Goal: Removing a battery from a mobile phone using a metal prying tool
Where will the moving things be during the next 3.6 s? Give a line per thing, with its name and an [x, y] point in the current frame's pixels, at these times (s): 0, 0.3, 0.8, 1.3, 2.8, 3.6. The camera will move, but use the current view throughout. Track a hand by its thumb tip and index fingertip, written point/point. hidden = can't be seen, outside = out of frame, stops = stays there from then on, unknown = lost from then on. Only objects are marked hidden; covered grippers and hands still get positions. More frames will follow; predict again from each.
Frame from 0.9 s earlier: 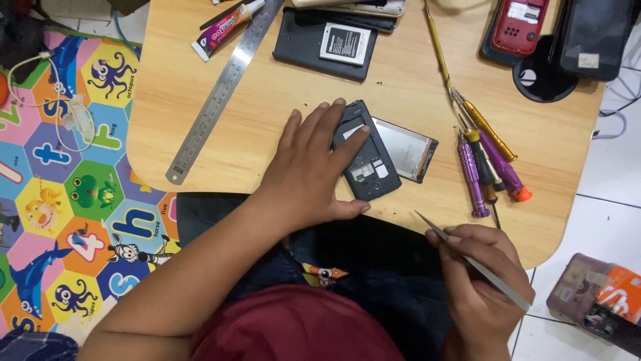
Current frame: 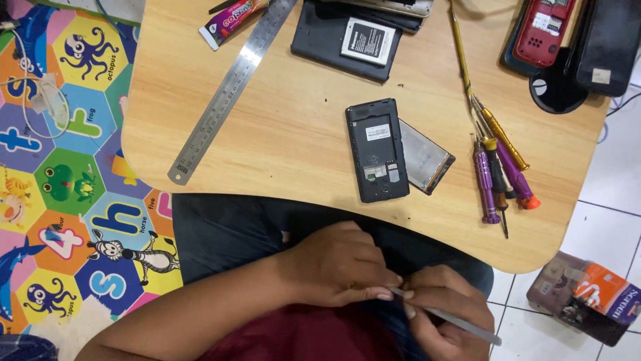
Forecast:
metal tweezers: [446, 317] [447, 304] [458, 263] [443, 244] [466, 253] [447, 177]
left hand: [389, 297]/[399, 283] [392, 281]/[393, 274] [370, 201]/[364, 165] [365, 205]/[359, 161] [363, 204]/[360, 164] [362, 203]/[369, 158]
right hand: [406, 301]/[405, 298] [405, 291]/[401, 288] [428, 242]/[430, 235] [415, 221]/[415, 217] [440, 230]/[438, 221] [552, 189]/[554, 181]

